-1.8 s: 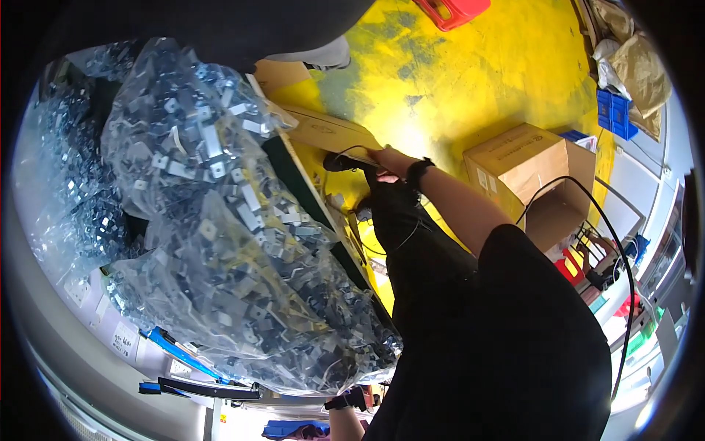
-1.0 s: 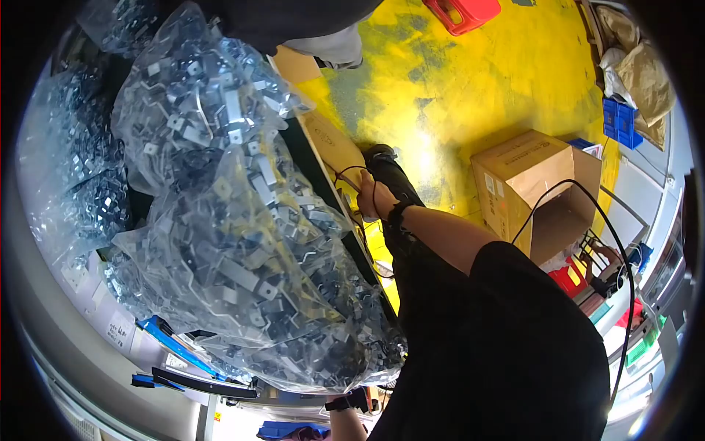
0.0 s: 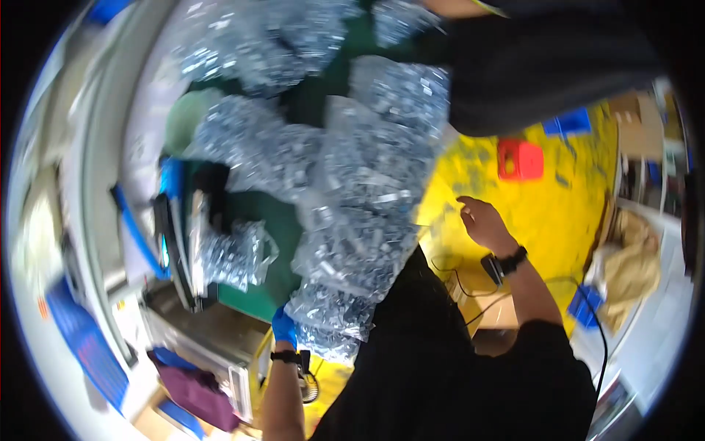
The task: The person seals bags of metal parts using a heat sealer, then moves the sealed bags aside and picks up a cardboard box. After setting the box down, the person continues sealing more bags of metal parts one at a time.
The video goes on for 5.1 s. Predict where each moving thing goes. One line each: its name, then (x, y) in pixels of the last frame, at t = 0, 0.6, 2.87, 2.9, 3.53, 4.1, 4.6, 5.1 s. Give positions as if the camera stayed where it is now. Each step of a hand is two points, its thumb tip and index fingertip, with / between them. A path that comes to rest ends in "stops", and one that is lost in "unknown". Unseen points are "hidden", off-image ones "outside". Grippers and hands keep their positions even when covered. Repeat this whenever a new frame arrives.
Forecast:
clear bag of metal parts: (231, 256) (231, 256) (235, 254) (236, 255) (237, 265) (210, 145) (208, 129) (217, 130)
left hand: (286, 302)/(288, 295) (282, 306)/(284, 302) (240, 264)/(236, 256) (245, 265)/(242, 256) (248, 278)/(244, 261) (211, 157)/(214, 153) (227, 140)/(219, 141) (224, 169)/(214, 171)
right hand: (463, 216)/(458, 204) (208, 320)/(206, 305) (242, 252)/(242, 227) (243, 253)/(244, 228) (238, 262)/(248, 250) (216, 121)/(230, 115) (222, 114)/(225, 85) (232, 112)/(223, 85)

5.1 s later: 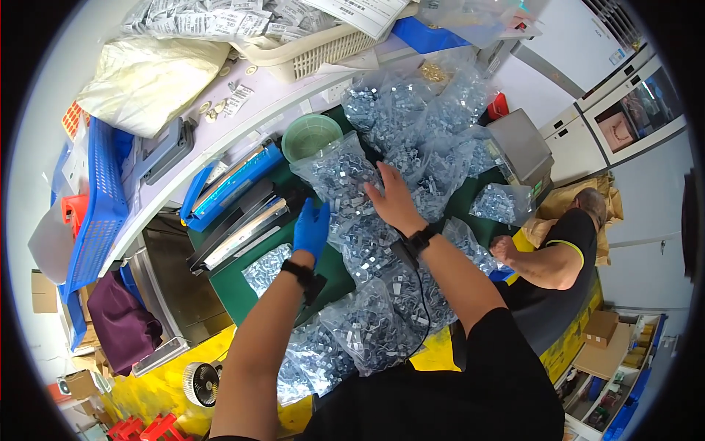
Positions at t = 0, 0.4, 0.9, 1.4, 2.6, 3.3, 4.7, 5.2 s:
clear bag of metal parts: (428, 198) (428, 198) (428, 198) (431, 198) (271, 310) (282, 300) (276, 300) (276, 300)
left hand: (326, 208)/(312, 198) (286, 317)/(281, 302) (289, 351)/(287, 341) (285, 362)/(286, 355) (263, 344)/(255, 334) (263, 315)/(258, 311) (240, 310)/(242, 307) (238, 304)/(244, 304)
right hand: (373, 185)/(384, 162) (455, 197)/(450, 181) (461, 181)/(455, 177) (462, 188)/(461, 187) (294, 309)/(295, 310) (296, 307)/(292, 290) (293, 282)/(293, 285) (288, 285)/(291, 289)

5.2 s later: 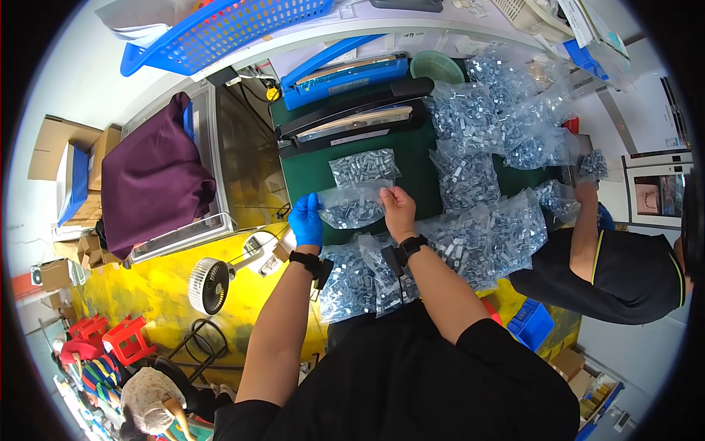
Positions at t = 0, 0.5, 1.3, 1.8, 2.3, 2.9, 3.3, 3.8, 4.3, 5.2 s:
clear bag of metal parts: (351, 205) (355, 210) (353, 201) (354, 164) (351, 159) stops
left hand: (315, 195)/(319, 199) (319, 203)/(323, 207) (316, 193)/(325, 199) (315, 151)/(323, 159) (312, 137)/(320, 142) (309, 134)/(313, 139) (306, 136)/(309, 138) (309, 141)/(312, 144) stops
right hand: (382, 190)/(381, 195) (382, 195)/(382, 203) (389, 180)/(385, 189) (384, 134)/(381, 144) (378, 122)/(375, 132) (378, 120)/(374, 128) (382, 118)/(378, 125) (379, 122)/(376, 128) (380, 122)/(379, 130) (397, 96)/(400, 97)

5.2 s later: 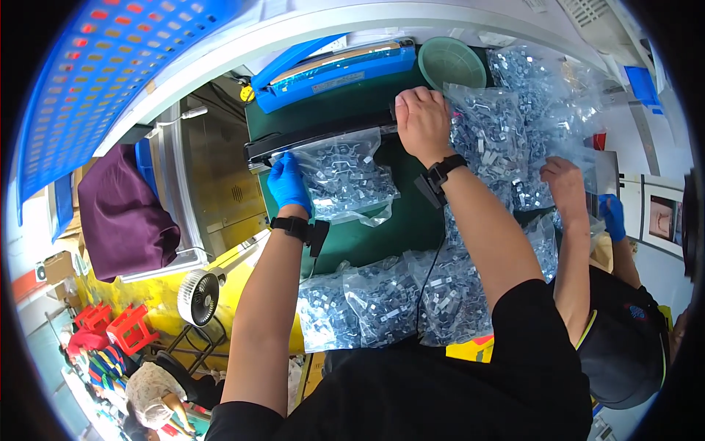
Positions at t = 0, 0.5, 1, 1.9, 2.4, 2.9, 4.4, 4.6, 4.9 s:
left hand: (288, 154)/(292, 158) (357, 300)/(348, 276) (363, 304)/(350, 275) (365, 296)/(350, 271) (370, 291)/(357, 267) (367, 285)/(355, 264) (355, 306)/(345, 282) (356, 306)/(347, 282) unknown
right hand: (399, 101)/(404, 102) (401, 102)/(405, 104) (398, 102)/(404, 104) (401, 110)/(403, 85) (465, 216)/(466, 185) (486, 379)/(489, 363) (370, 126)/(369, 130) stops

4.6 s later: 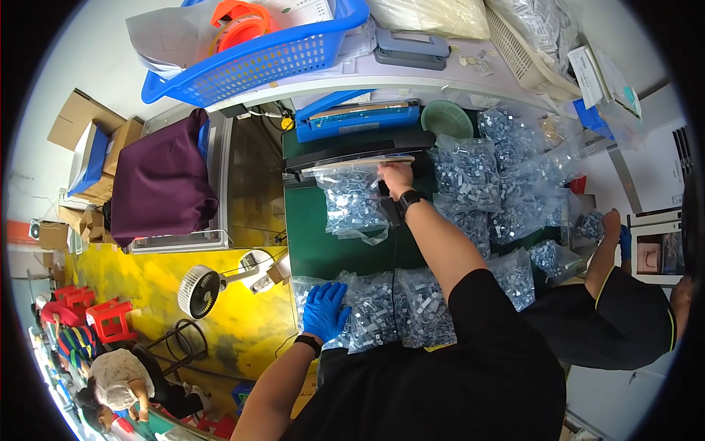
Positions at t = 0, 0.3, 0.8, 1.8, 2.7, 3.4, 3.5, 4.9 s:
clear bag of metal parts: (351, 195) (347, 196) (348, 196) (357, 193) (354, 305) (379, 309) (378, 304) (378, 315)
clear bag of metal parts: (519, 219) (519, 219) (519, 219) (519, 219) (519, 219) (519, 219) (519, 219) (526, 238)
right hand: (375, 164)/(376, 169) (373, 162)/(375, 165) (372, 166)/(374, 167) (361, 204)/(373, 188) (372, 318)/(377, 304) (412, 334)/(419, 313) (427, 320)/(435, 301) (555, 216)/(554, 225)

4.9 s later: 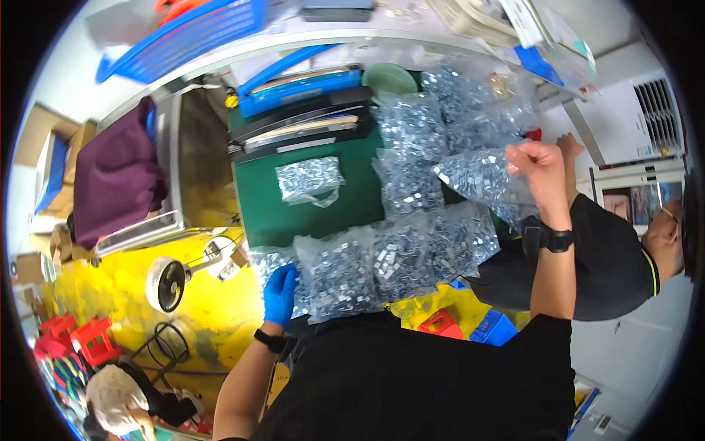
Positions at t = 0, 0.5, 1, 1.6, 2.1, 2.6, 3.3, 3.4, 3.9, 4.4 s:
clear bag of metal parts: (476, 175) (300, 201) (302, 210) (311, 205) (307, 205) (307, 207) (302, 208) (302, 207) (301, 206) (287, 210)
left hand: (291, 275)/(292, 268) (267, 267)/(267, 258) (284, 222)/(279, 197) (291, 214)/(287, 192) (282, 208)/(277, 206) (274, 212)/(270, 215) (274, 208)/(270, 210) (274, 208)/(271, 210) (273, 208)/(269, 209) (261, 213)/(256, 217)
right hand: (504, 151)/(505, 161) (318, 187)/(323, 191) (302, 214)/(302, 210) (340, 206)/(352, 207) (341, 204)/(351, 211) (345, 207)/(343, 201) (330, 207)/(334, 197) (329, 206)/(334, 197) (335, 198)/(339, 198) (318, 192)/(324, 195)

